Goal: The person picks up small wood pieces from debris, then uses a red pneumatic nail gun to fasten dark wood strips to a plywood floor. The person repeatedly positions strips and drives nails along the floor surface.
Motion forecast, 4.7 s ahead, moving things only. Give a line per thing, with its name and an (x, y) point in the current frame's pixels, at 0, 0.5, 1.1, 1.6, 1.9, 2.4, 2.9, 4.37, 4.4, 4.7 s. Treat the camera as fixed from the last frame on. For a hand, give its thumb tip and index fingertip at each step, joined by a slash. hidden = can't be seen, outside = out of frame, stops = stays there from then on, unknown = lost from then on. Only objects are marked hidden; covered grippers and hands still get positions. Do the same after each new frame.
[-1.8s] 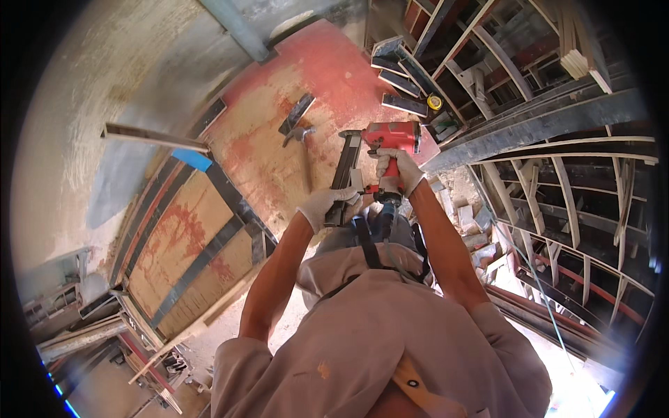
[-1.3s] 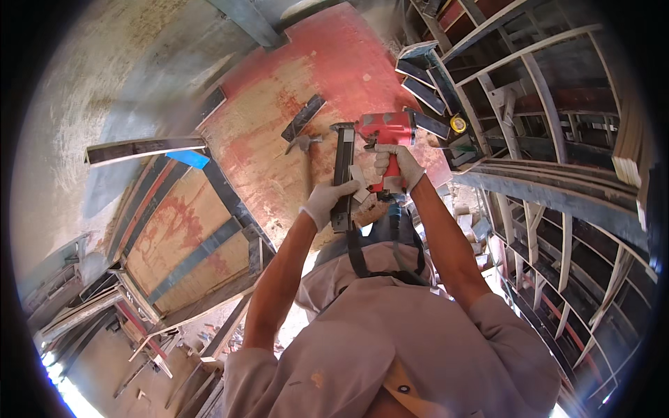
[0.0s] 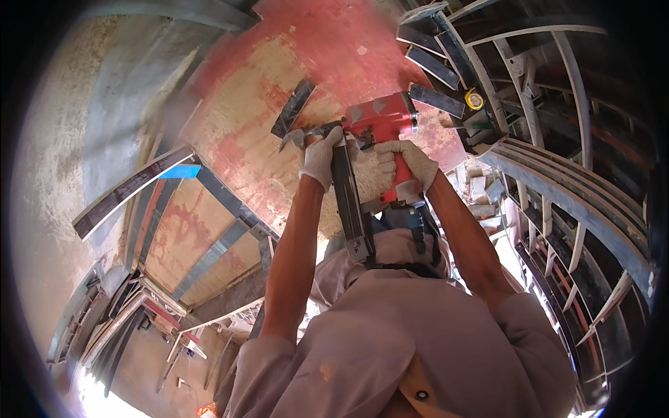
red pneumatic nail gun: (370, 153) (369, 147) (373, 150) (369, 160) (348, 160) (353, 177) (361, 184) (353, 180) (352, 180) (361, 176)
green-handled screwdriver: (479, 126) (479, 126) (479, 126) (479, 126) (479, 126) (424, 129) (342, 140) (370, 167) (370, 170) (359, 133)
left hand: (336, 127)/(348, 134) (332, 123)/(341, 127) (345, 156)/(349, 133) (355, 170)/(358, 173) (337, 185)/(337, 181) (341, 197)/(344, 192) (356, 197)/(358, 194) (343, 202)/(353, 202) (343, 204)/(353, 203) (352, 195)/(356, 196)
right hand: (380, 144)/(386, 149) (377, 143)/(382, 148) (384, 147)/(391, 151) (382, 150)/(371, 156) (393, 142)/(397, 149) (457, 126)/(460, 121) (351, 149)/(343, 143) (375, 191)/(364, 185) (375, 189)/(364, 182) (363, 153)/(356, 148)

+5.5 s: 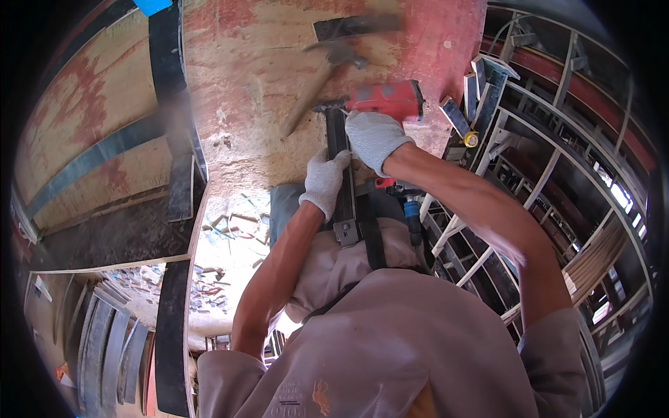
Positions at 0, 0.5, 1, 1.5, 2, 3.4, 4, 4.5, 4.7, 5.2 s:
green-handled screwdriver: hidden hidden (392, 108) (382, 111) hidden (383, 91) (386, 93) (388, 95) (394, 108) (393, 113)
right hand: (362, 136)/(361, 131) (361, 129)/(361, 115) (371, 110)/(367, 99) (360, 119)/(363, 112) (366, 88)/(362, 89) (362, 103)/(365, 97) (354, 98)/(355, 94) (370, 107)/(362, 96) (375, 115)/(364, 98) (374, 117)/(362, 98)

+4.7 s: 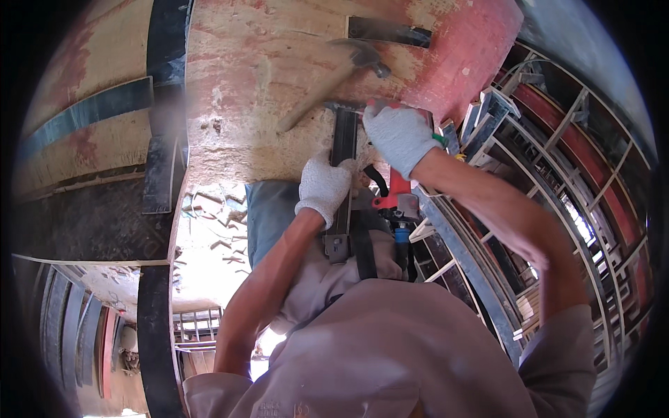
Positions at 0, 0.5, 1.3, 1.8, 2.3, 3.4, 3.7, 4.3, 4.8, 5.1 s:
green-handled screwdriver: (406, 127) (405, 133) (397, 85) (422, 166) (388, 169) (359, 146) (363, 148) (363, 152) (369, 143) (399, 149)
left hand: (351, 164)/(348, 163) (350, 162)/(338, 155) (345, 126)/(343, 118) (347, 125)/(338, 118) (346, 152)/(352, 160) (337, 154)/(332, 152) (342, 146)/(336, 144) (337, 151)/(335, 147) (342, 149)/(339, 152) (354, 167)/(354, 168)
right hand: (382, 129)/(374, 107) (380, 130)/(372, 108) (377, 104)/(376, 102) (408, 152)/(399, 128) (376, 181)/(378, 149) (355, 159)/(361, 146) (365, 168)/(368, 149) (358, 174)/(363, 155) (365, 164)/(370, 149) (399, 165)/(394, 147)

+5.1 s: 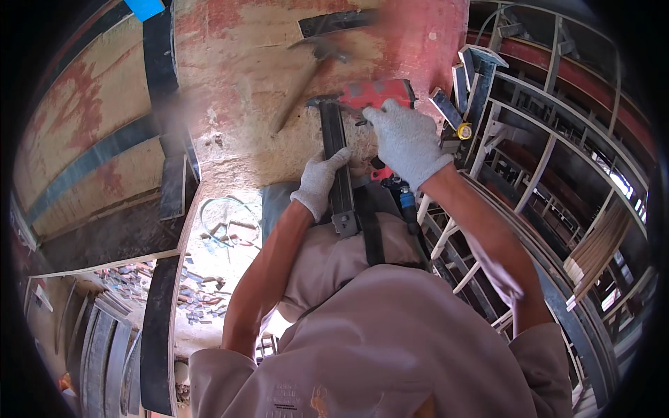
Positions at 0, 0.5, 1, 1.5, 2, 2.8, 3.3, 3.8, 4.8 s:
red pneumatic nail gun: (366, 132) (366, 133) (366, 127) (365, 134) (444, 45) (619, 210) (627, 289) (621, 300) hidden
green-handled screwdriver: (378, 117) (373, 117) (352, 125) (380, 88) hidden hidden (613, 278) (612, 311) (637, 302)
left hand: (346, 150)/(350, 152) (345, 148)/(345, 148) (342, 144)/(336, 141) (348, 140)/(348, 145) (411, 129)/(393, 101) (528, 294)/(529, 213) unknown
right hand: (383, 132)/(373, 117) (378, 130)/(372, 113) (364, 148)/(356, 122) (387, 92)/(382, 98) unknown

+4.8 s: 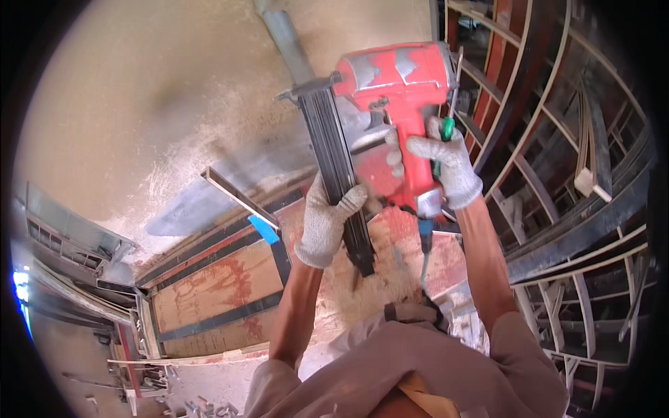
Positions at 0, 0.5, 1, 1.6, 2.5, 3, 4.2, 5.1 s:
red pneumatic nail gun: (376, 127) (352, 122) (350, 133) (356, 152) (361, 199) (364, 221) (370, 270) (358, 275)
green-handled screwdriver: (448, 123) outside outside (374, 144) (379, 178) (369, 196) (354, 246) (359, 255)
left hand: (362, 187)/(355, 185) (361, 172)/(350, 165) (352, 188)/(342, 184) (353, 202)/(345, 196) (342, 215)/(356, 208) (354, 219)/(367, 215) (363, 254)/(367, 262) (354, 266)/(355, 275)
right hand: (414, 141)/(413, 132) outside (423, 32)/(405, 20) (409, 132)/(417, 127) (406, 187)/(391, 168) (394, 203)/(384, 189) (370, 252)/(362, 248) (377, 263)/(363, 255)

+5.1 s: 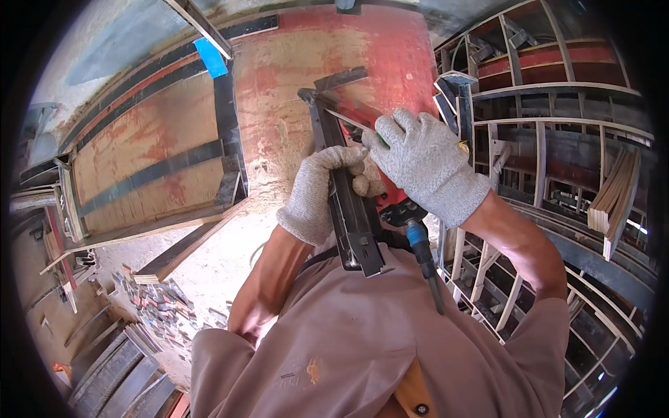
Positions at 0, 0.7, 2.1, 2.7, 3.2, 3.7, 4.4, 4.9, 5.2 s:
red pneumatic nail gun: (361, 165) (356, 162) (416, 115) (420, 105) (428, 103) (420, 83) (543, 23) (567, 26) hidden
green-handled screwdriver: (371, 133) (356, 121) (404, 179) stops
left hand: (358, 147)/(357, 163) (354, 159)/(361, 157) (346, 227)/(350, 214) (320, 157)/(298, 114) (383, 147)/(374, 147) (355, 216)/(345, 205) (423, 123)/(388, 70) (440, 112)/(405, 55) (471, 125)/(409, 27)
right hand: (389, 154)/(372, 132) (370, 142)/(359, 128) (427, 102)/(423, 103) (440, 99)/(446, 113) (443, 100)/(443, 110) (447, 77)/(452, 95) (573, 49)/(548, 27) (599, 60)/(570, 16) unknown

